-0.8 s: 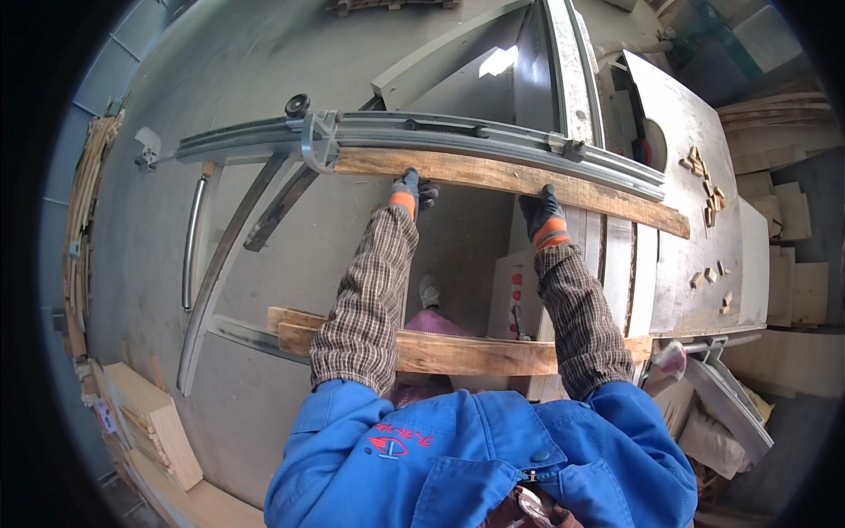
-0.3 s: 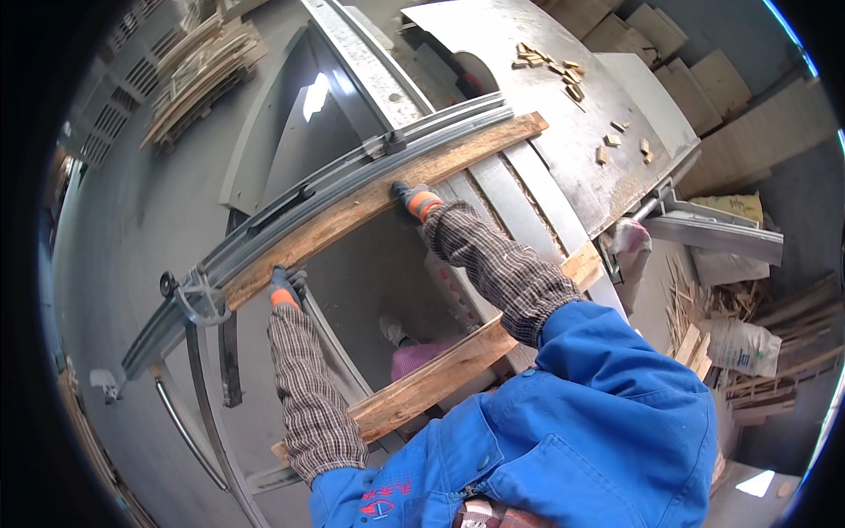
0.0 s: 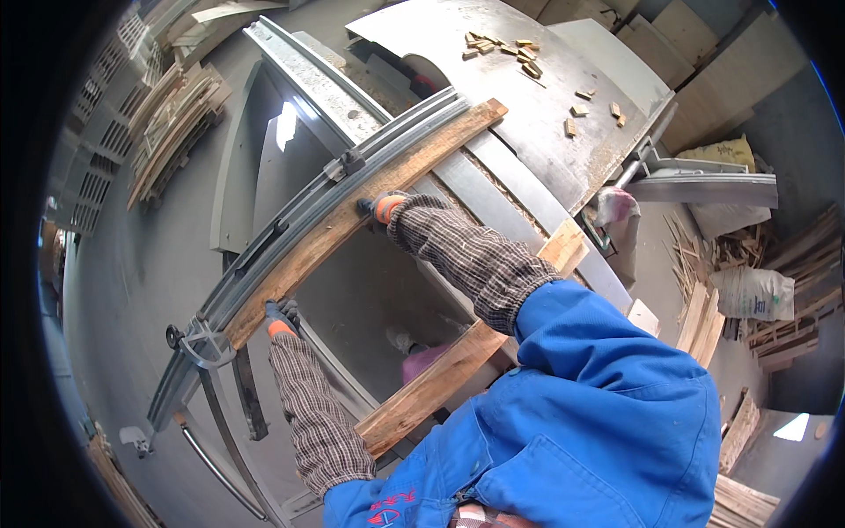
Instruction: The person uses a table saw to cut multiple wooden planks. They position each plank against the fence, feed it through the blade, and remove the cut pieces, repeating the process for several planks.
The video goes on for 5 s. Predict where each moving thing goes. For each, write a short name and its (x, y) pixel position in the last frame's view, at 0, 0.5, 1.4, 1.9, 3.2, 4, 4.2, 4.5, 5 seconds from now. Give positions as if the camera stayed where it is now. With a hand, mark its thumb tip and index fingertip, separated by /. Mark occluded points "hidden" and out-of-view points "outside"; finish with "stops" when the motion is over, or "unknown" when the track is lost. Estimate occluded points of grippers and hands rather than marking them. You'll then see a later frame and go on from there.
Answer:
brown wooden plank: (346, 215) (392, 180) (392, 180) (392, 180) (392, 180) hidden hidden hidden hidden
long pale wooden plank: hidden (698, 350) (691, 363) (732, 327) (415, 246) (358, 243) (374, 222) (385, 209) (394, 204)
sliding saw table with metal fence: (345, 168) (345, 168) (345, 168) (345, 168) (345, 168) (345, 168) (345, 168) (345, 168) (365, 163)
left hand: (272, 284)/(289, 283) (263, 296)/(280, 295) (262, 288)/(275, 283) (308, 259)/(321, 255) (328, 263)/(349, 261) (280, 279)/(297, 283) (272, 285)/(285, 301) (265, 292)/(277, 304) (271, 285)/(291, 288)
right hand: (371, 193)/(386, 214) (516, 197)/(508, 205) (668, 383)/(682, 390) (729, 300)/(724, 303) (544, 104)/(531, 104) (437, 153)/(432, 165) (422, 164)/(442, 170) (413, 163)/(439, 168) (418, 159)/(430, 174)

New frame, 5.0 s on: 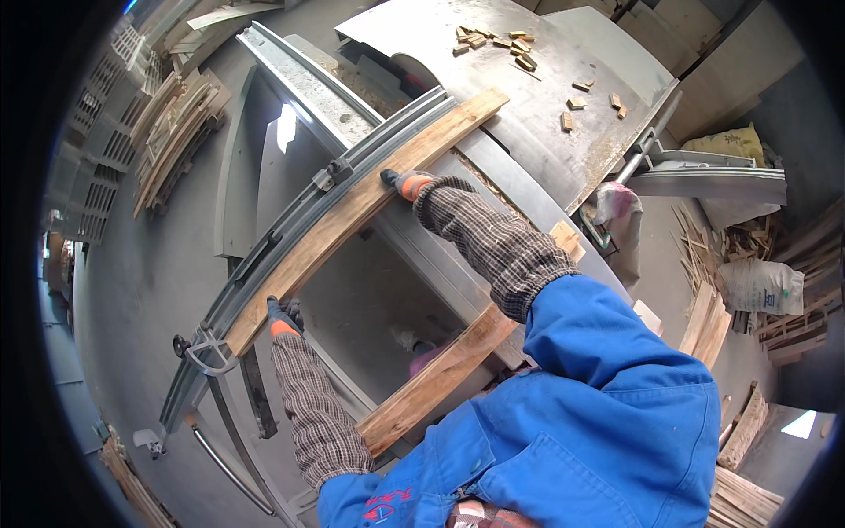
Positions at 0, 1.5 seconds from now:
long pale wooden plank: (351, 211) (370, 172)
left hand: (264, 295)/(283, 297) (352, 213)/(316, 180)
right hand: (386, 167)/(406, 180) (412, 133)/(418, 152)

